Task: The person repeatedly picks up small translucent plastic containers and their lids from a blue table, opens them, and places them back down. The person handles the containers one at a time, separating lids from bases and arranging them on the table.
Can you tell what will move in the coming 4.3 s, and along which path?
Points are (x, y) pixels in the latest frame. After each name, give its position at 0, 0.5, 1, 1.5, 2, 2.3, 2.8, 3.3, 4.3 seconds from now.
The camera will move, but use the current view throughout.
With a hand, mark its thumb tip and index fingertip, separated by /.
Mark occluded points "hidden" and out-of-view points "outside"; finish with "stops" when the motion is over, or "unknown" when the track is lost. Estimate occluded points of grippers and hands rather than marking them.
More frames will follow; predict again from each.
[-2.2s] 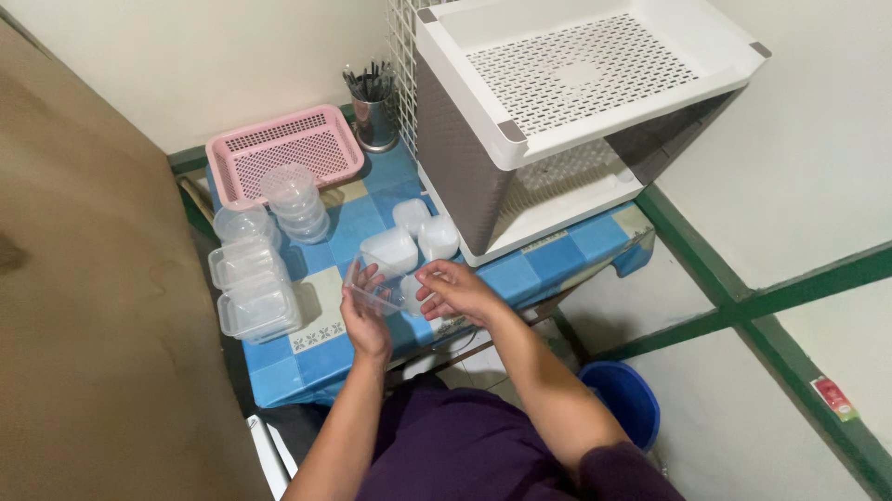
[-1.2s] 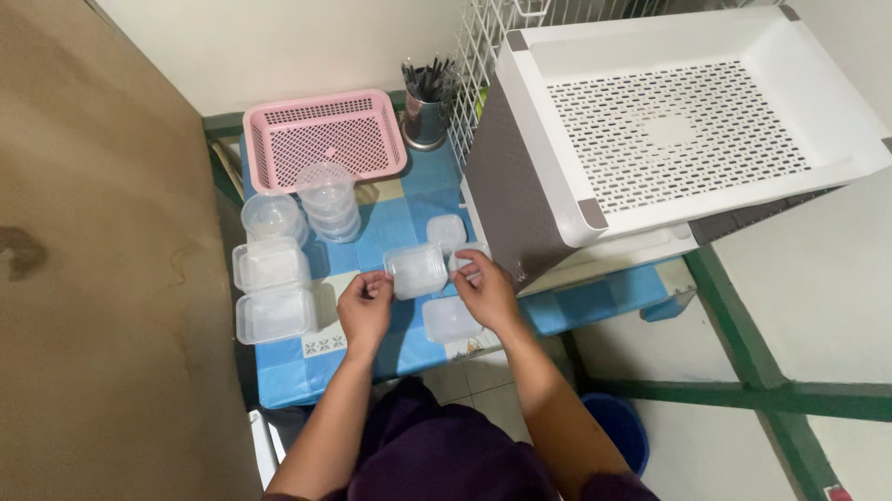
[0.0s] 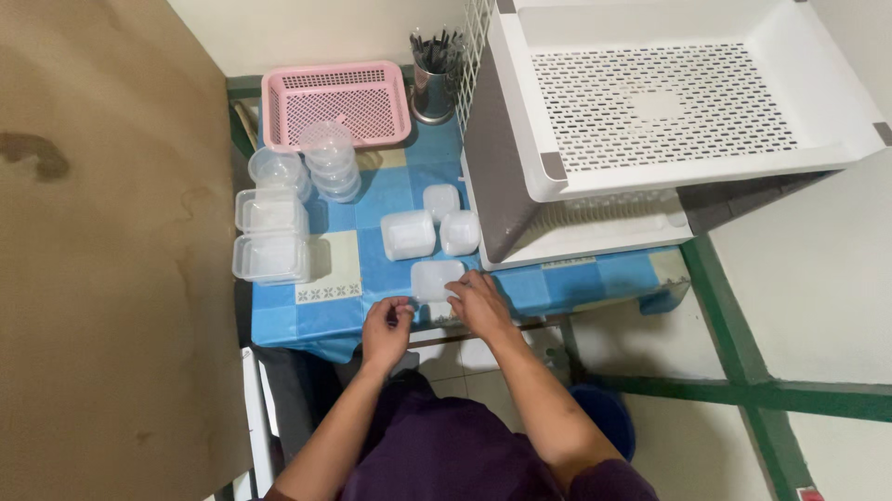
stack of translucent rectangular lids: (438, 280) (437, 281) (443, 276) (456, 274) stops
clear rectangular container base: (269, 213) (269, 213) (269, 213) (269, 213) (269, 213) (269, 213) (269, 213) (273, 201) (468, 305)
clear rectangular lid: (266, 209) (266, 209) (266, 209) (266, 209) (266, 209) (266, 209) (266, 209) (270, 197) (460, 305)
left hand: (408, 307)/(404, 302) (413, 315)/(395, 291) (429, 299)/(414, 272) (450, 302)/(427, 269) (440, 308)/(416, 280) (391, 316)/(392, 308) (299, 231)/(257, 213) (304, 207)/(222, 185) (475, 359)/(448, 273)
right hand: (452, 302)/(447, 288) (461, 293)/(474, 273) (461, 291)/(468, 273) (476, 289)/(481, 275) (486, 296)/(491, 281) (491, 316)/(494, 305) (465, 302)/(460, 296) (445, 282)/(439, 277) (493, 292)/(478, 273)

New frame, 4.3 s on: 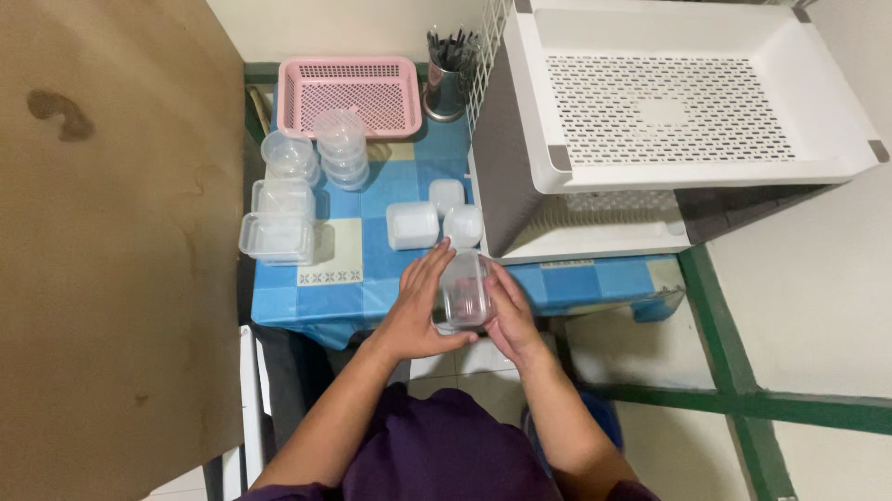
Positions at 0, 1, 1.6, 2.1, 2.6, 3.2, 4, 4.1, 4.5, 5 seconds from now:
clear rectangular container base: (466, 291) (467, 302) (478, 274) (433, 220) (409, 206) (410, 209) (408, 213) stops
clear rectangular lid: (459, 289) (452, 303) (391, 272) (376, 281) (376, 265) (377, 257) (391, 281) (391, 286) (389, 303) (390, 293)
left hand: (470, 339)/(450, 252) (435, 289)/(440, 299) (359, 259)/(367, 264) (342, 267)/(350, 273) (345, 251)/(353, 258) (349, 244)/(358, 253) (366, 267)/(373, 274) (366, 270)/(374, 279) (365, 291)/(374, 296) (359, 282)/(368, 287)
right hand: (491, 277)/(478, 260) (464, 317)/(476, 280) (485, 283)/(505, 248) (437, 234)/(446, 194) (415, 217)/(420, 182) (422, 220)/(429, 185) (419, 226)/(420, 181) (420, 229)/(414, 175) (422, 225)/(395, 177) (417, 228)/(411, 197)

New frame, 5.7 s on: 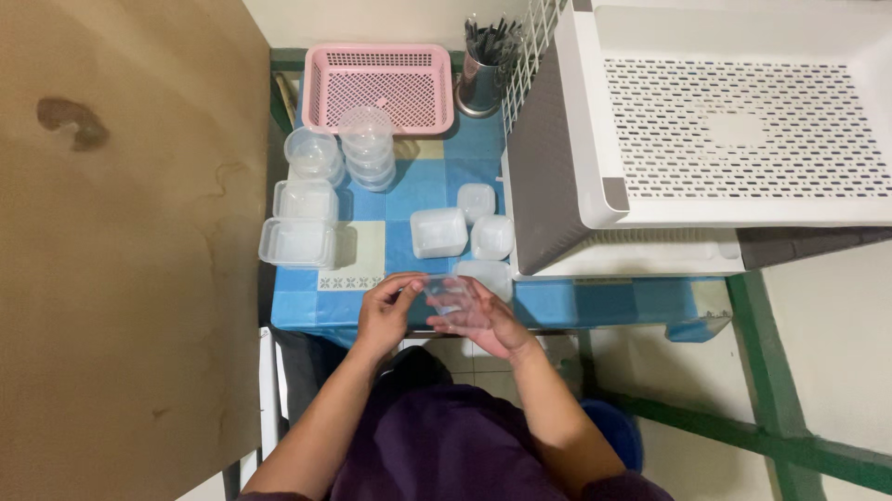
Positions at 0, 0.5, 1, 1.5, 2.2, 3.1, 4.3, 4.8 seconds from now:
clear rectangular lid: (446, 295) (479, 282) (478, 283) (477, 281) (480, 272) stops
clear rectangular container base: (297, 244) (297, 244) (297, 244) (297, 244) (298, 241) (434, 288) (438, 316) (432, 302)
clear rectangular lid: (293, 241) (293, 241) (293, 241) (293, 241) (296, 237) (432, 287) (442, 315) (439, 301)
left hand: (420, 283)/(427, 280) (414, 288)/(417, 276) (404, 301)/(411, 291) (369, 293)/(376, 291) (300, 252)/(312, 265) (416, 310)/(408, 316) (414, 287)/(443, 292) (408, 274)/(435, 276)
right hand: (486, 297)/(447, 280) (482, 315)/(483, 276) (488, 310)/(474, 279) (483, 310)/(475, 278) (452, 312)/(449, 291) (447, 284)/(454, 254) (449, 308)/(455, 284) (450, 284)/(457, 271)

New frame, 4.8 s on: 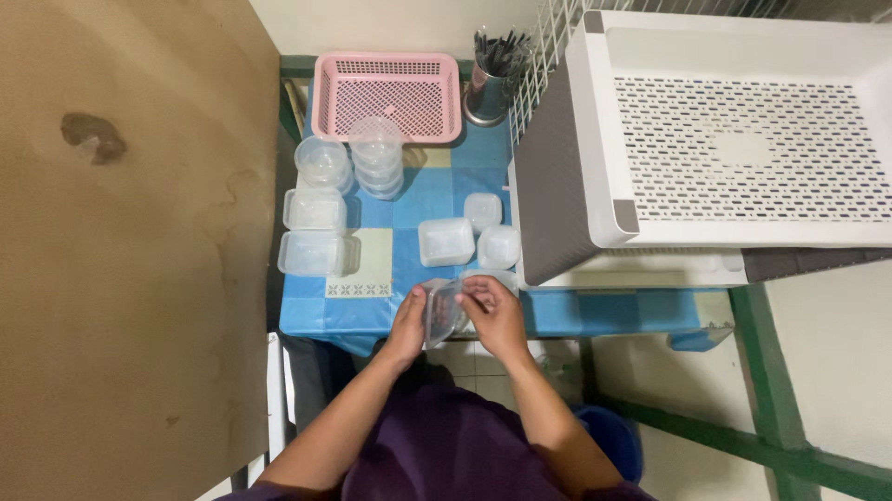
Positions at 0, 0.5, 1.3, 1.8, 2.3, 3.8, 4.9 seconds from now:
clear rectangular container base: (439, 313) (433, 297) (393, 247) (380, 244) (438, 228) stops
clear rectangular lid: (446, 312) (445, 290) (490, 237) (465, 279) (492, 305) (482, 283) (482, 283)
left hand: (415, 285)/(442, 286) (405, 269)/(432, 279) (364, 225)/(385, 226) (376, 247)/(360, 231) (428, 253)/(408, 209) (349, 255)/(333, 240) (344, 263)/(271, 234)
right hand: (457, 296)/(464, 283) (461, 290)/(465, 279) (503, 253)/(510, 247) (498, 291)/(500, 282) (518, 324)/(516, 319) (505, 321)/(507, 315) (432, 289)/(433, 278)

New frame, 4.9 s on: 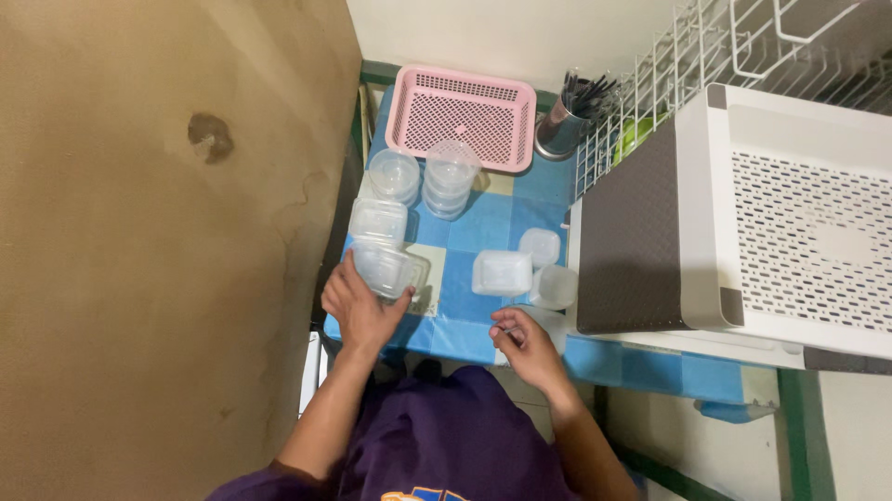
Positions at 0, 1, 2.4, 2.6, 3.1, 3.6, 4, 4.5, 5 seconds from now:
clear rectangular container base: (383, 270) (487, 308) (483, 320) (485, 324) (485, 334) (485, 322) (487, 320) (471, 305) (449, 286)
clear rectangular lid: (382, 266) (492, 308) (488, 320) (490, 323) (490, 334) (499, 326) (502, 325) (499, 326) (526, 319)
left hand: (409, 290)/(346, 251) (451, 279)/(480, 272) (465, 285)/(487, 284) (469, 288)/(491, 290) (480, 294)/(496, 308) (482, 290)/(493, 285) (485, 288)/(489, 281) (454, 273)/(470, 272) (437, 272)/(430, 258)
right hand: (492, 332)/(492, 319) (511, 303)/(510, 301) (498, 314)/(518, 303) (503, 315)/(518, 302) (502, 318)/(512, 313) (514, 313)/(518, 307) (520, 315)/(520, 310) (526, 323)/(528, 315) (556, 325)/(556, 320)

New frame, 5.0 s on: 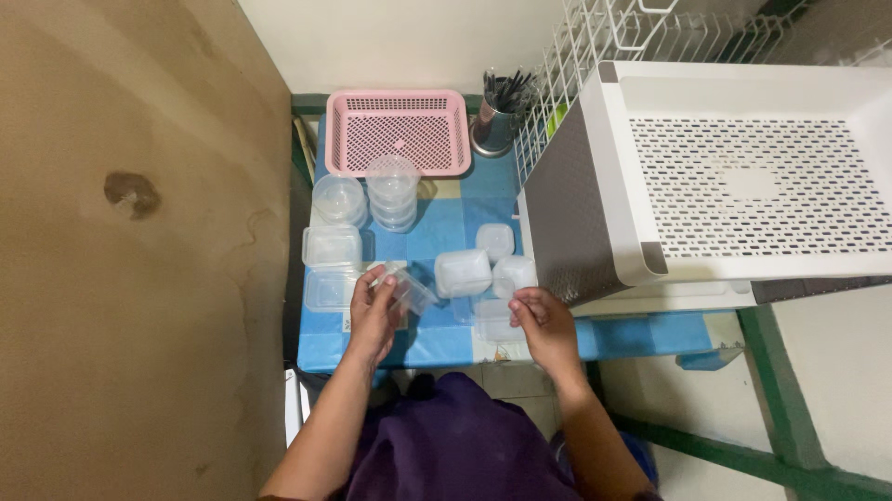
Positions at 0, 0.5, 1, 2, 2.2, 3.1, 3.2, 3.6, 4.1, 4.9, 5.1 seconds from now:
clear rectangular container base: (407, 291) (450, 266) (462, 266) stops
clear rectangular lid: (484, 306) (507, 328) (518, 323) (502, 317) (501, 317) (501, 317) (501, 317) (501, 317) (501, 317) hidden hidden
clear lidded rectangular container: (330, 289) (330, 289) (330, 289) (330, 289) (330, 289) (331, 289) (330, 289) (337, 289) (340, 291) (456, 299) (456, 297)
left hand: (390, 279)/(384, 268) (440, 277)/(418, 243) (450, 289)/(436, 252) (426, 306)/(415, 282) (417, 305)/(409, 286) (333, 295)/(329, 291) (316, 295)/(306, 291) (314, 300)/(303, 304) (320, 311)/(315, 311) (432, 299)/(424, 289) (450, 298)/(444, 287)
right hand: (512, 306)/(513, 301) (538, 337)/(536, 333) (549, 333)/(548, 329) (531, 331)/(533, 322) (532, 332)/(534, 322) (537, 338)/(539, 329) (532, 339)/(533, 329) (496, 329)/(495, 319) (439, 337)/(436, 323) (472, 315)/(476, 304) (474, 321)/(479, 308)

